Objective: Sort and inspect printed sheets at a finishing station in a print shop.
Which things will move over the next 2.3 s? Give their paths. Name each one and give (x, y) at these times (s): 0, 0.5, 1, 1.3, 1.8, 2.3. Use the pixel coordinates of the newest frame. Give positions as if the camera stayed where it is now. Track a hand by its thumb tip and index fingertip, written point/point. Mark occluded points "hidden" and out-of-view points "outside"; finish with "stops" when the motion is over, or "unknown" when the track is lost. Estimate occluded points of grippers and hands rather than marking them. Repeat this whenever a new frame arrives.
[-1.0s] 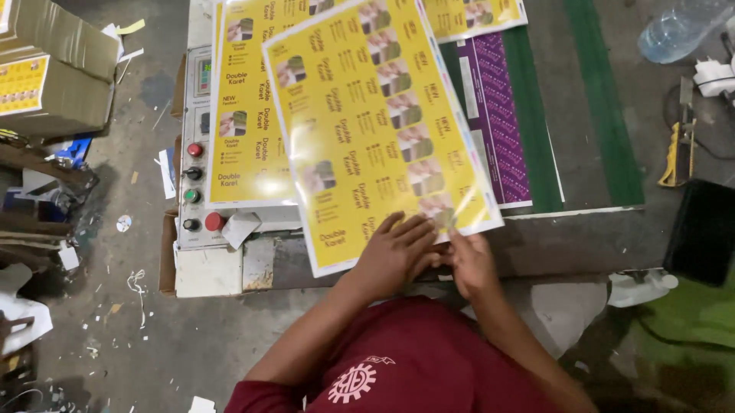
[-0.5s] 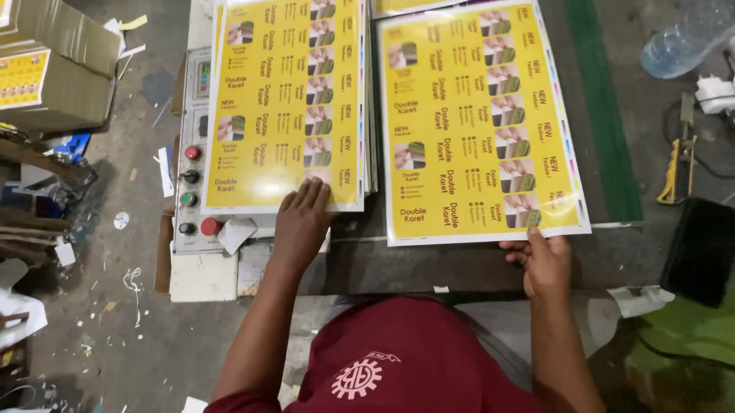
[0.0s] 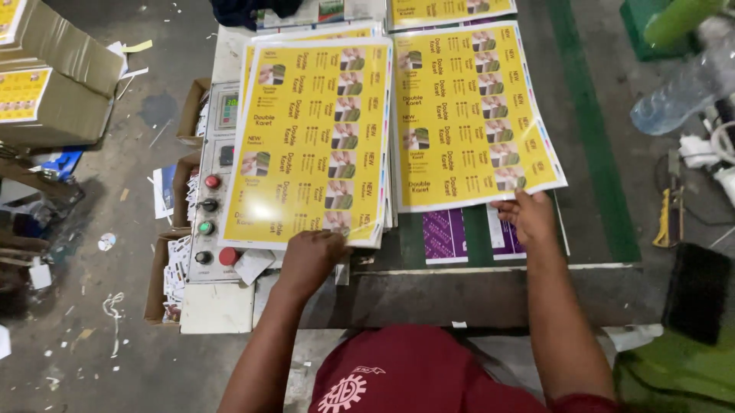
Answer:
yellow printed label sheet: (471, 115) outside stops
yellow printed label sheet: (312, 140) (241, 136) (374, 168) (476, 161) (466, 140) (456, 101)
yellow printed label sheet: hidden (234, 144) (234, 144) (234, 144) (262, 143) (230, 166)
left hand: (344, 245)/(337, 250) (330, 212)/(331, 220) (391, 250)/(393, 233) (345, 250)/(334, 221) (322, 234)/(321, 238) (350, 223)/(347, 221)
right hand: (521, 191)/(520, 185) (471, 212)/(466, 205) (484, 251)/(483, 242) (554, 261)/(553, 253) (531, 216)/(532, 212) (485, 234)/(486, 219)

